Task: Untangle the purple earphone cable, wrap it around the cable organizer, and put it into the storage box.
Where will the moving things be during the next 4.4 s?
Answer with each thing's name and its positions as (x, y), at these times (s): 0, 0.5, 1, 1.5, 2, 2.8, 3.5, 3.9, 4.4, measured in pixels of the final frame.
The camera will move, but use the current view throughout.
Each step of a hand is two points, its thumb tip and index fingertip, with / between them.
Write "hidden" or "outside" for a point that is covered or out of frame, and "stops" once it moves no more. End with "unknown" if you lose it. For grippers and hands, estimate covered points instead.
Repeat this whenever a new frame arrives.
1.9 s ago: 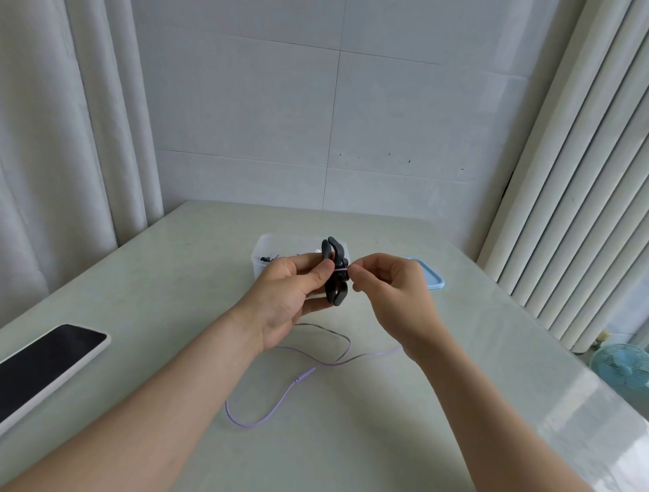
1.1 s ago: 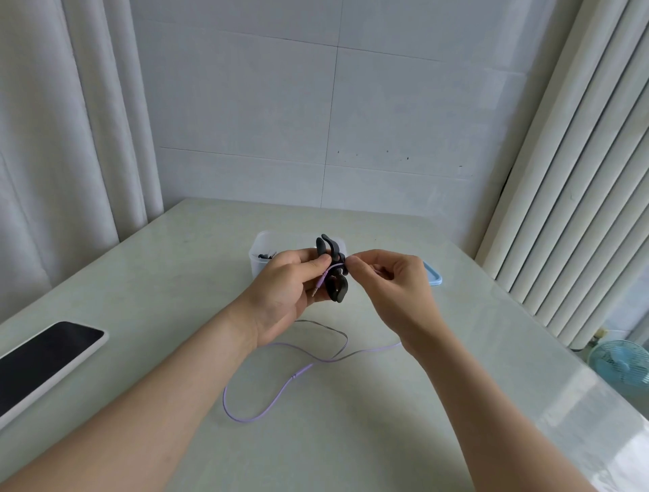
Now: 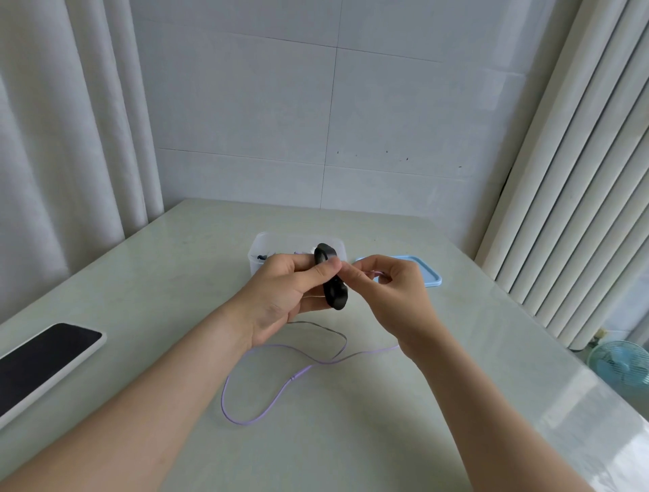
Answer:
black cable organizer: (332, 277) (330, 272) (330, 271) (323, 258) (313, 269) (357, 301) (324, 274) (324, 284) (352, 281)
left hand: (335, 261)/(345, 275) (326, 265)/(338, 266) (326, 259)/(337, 265) (315, 247)/(326, 258) (314, 259)/(316, 265) (360, 291)/(365, 291) (319, 264)/(325, 272) (321, 273)/(328, 274) (343, 275)/(346, 270)
right hand: (342, 260)/(348, 281) (350, 260)/(340, 272) (344, 275)/(345, 294) (338, 286)/(335, 303) (328, 305)/(332, 322) (386, 246)/(377, 258) (349, 303)/(344, 317) (357, 262)/(350, 276) (369, 286)/(361, 305)

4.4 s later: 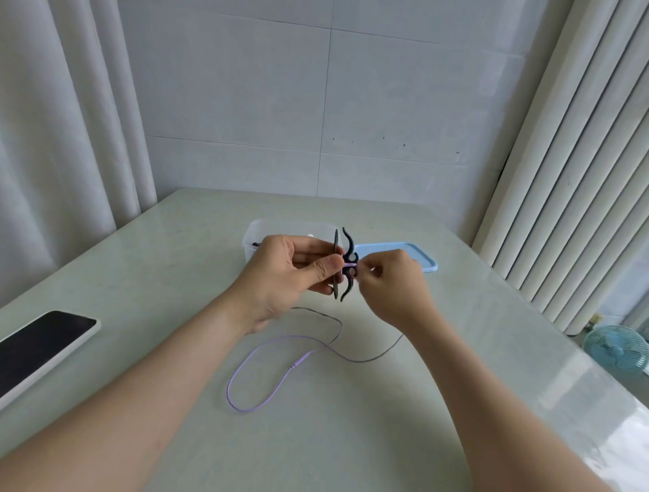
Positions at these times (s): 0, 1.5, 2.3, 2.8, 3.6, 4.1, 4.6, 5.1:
black cable organizer: (346, 265) (347, 265) (331, 277) (328, 247) (337, 274) (343, 266) (320, 267) (343, 294)
purple earphone cable: (309, 354) (371, 371) (364, 379) (365, 374) (361, 361) (364, 354) (333, 353) (357, 358)
left hand: (337, 259)/(341, 254) (335, 264)/(342, 254) (324, 275)/(341, 270) (317, 246)/(323, 237) (333, 262)/(340, 261) (334, 264)/(337, 255) (317, 264)/(322, 253) (336, 286)/(343, 280)
right hand: (363, 270)/(355, 289) (377, 267)/(374, 283) (358, 248)/(353, 271) (342, 265)/(339, 291) (357, 228)/(348, 259) (354, 262)/(362, 289) (342, 258)/(338, 278) (375, 241)/(363, 257)

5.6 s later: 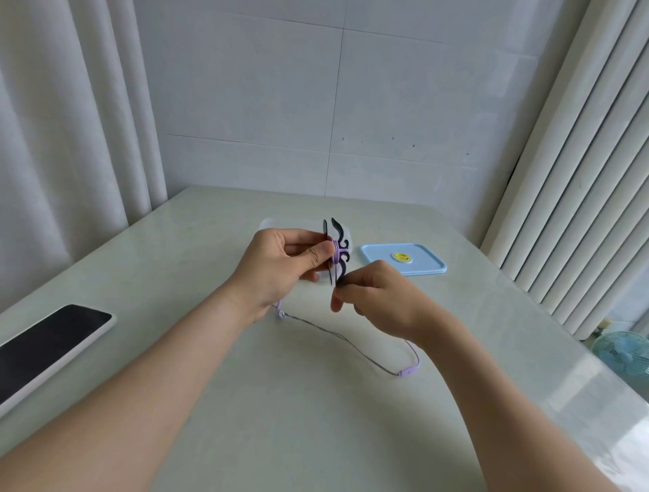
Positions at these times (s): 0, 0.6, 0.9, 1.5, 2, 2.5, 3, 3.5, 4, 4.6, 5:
black cable organizer: (338, 252) (351, 287) (358, 268) (336, 272) (346, 277) (352, 260) (318, 255) (353, 271) (321, 246) (357, 290) (331, 240)
purple earphone cable: (360, 352) (351, 331) (354, 324) (330, 297) (342, 288) (350, 260) (322, 260) (348, 275) (322, 250) (355, 291) (330, 241)
left hand: (329, 248)/(331, 245) (345, 286)/(354, 274) (347, 268)/(352, 256) (333, 271)/(343, 260) (339, 273)/(349, 263) (339, 256)/(347, 249) (317, 253)/(316, 242) (339, 274)/(349, 259) (315, 242)/(315, 236) (349, 290)/(358, 278) (319, 234)/(323, 231)
right hand: (342, 290)/(336, 312) (380, 245)/(371, 263) (378, 263)/(381, 287) (355, 251)/(359, 281) (372, 235)/(381, 257) (373, 261)/(370, 286) (351, 257)/(353, 284) (380, 247)/(374, 268) (335, 281)/(341, 310) (380, 249)/(383, 273) (348, 274)/(355, 300)

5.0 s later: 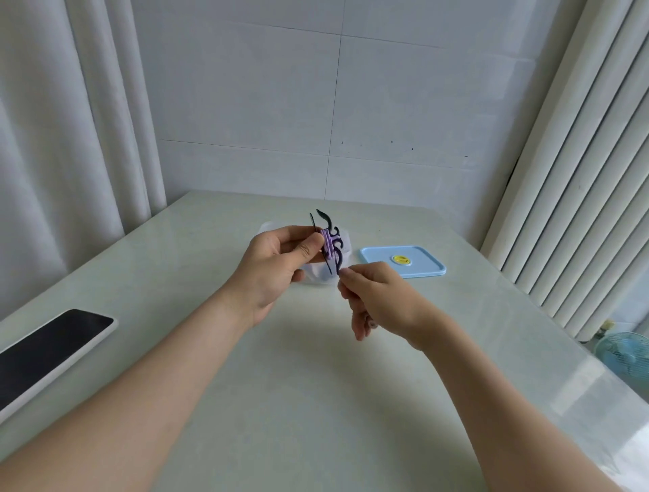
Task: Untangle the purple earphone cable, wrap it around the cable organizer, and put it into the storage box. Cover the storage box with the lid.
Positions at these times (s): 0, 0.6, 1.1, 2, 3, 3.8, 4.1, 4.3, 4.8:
black cable organizer: (330, 243) (324, 272) (337, 290) (360, 290) (303, 226) (308, 251) stops
purple earphone cable: (329, 244) (327, 276) (340, 291) (359, 292) (302, 230) (313, 251) stops
light blue box lid: (403, 261) (403, 261) (403, 261) (403, 261) (403, 261) (403, 261) (388, 235) (366, 240) (393, 238)
left hand: (318, 238)/(322, 235) (321, 277)/(328, 266) (331, 289)/(345, 281) (348, 289)/(359, 274) (280, 255)/(278, 258) (295, 253)/(299, 250) (295, 252)/(299, 254) (294, 252)/(298, 251) (293, 253)/(299, 257)
right hand: (347, 277)/(354, 302) (354, 265)/(348, 271) (365, 266)/(359, 277) (361, 269)/(350, 274) (307, 227)/(320, 226) (377, 277)/(376, 270) (387, 274)/(388, 275) (403, 270)/(399, 270) (386, 279)/(390, 280)

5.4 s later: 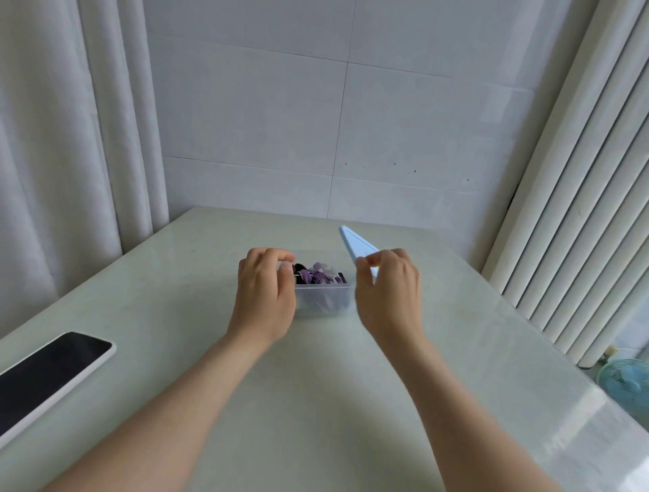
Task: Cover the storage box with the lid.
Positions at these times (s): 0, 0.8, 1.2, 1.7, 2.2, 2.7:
light blue box lid: (363, 251) (310, 262) (311, 266) stops
left hand: (282, 265)/(292, 262) (256, 247)/(256, 267) (270, 269)/(266, 256) (285, 265)/(263, 255) (290, 262)/(271, 270) (289, 261)/(271, 256)
right hand: (367, 259)/(366, 268) (348, 274)/(350, 262) (334, 282)/(343, 260) (337, 285)/(347, 274) (346, 284)/(344, 261) (333, 286)/(340, 275)

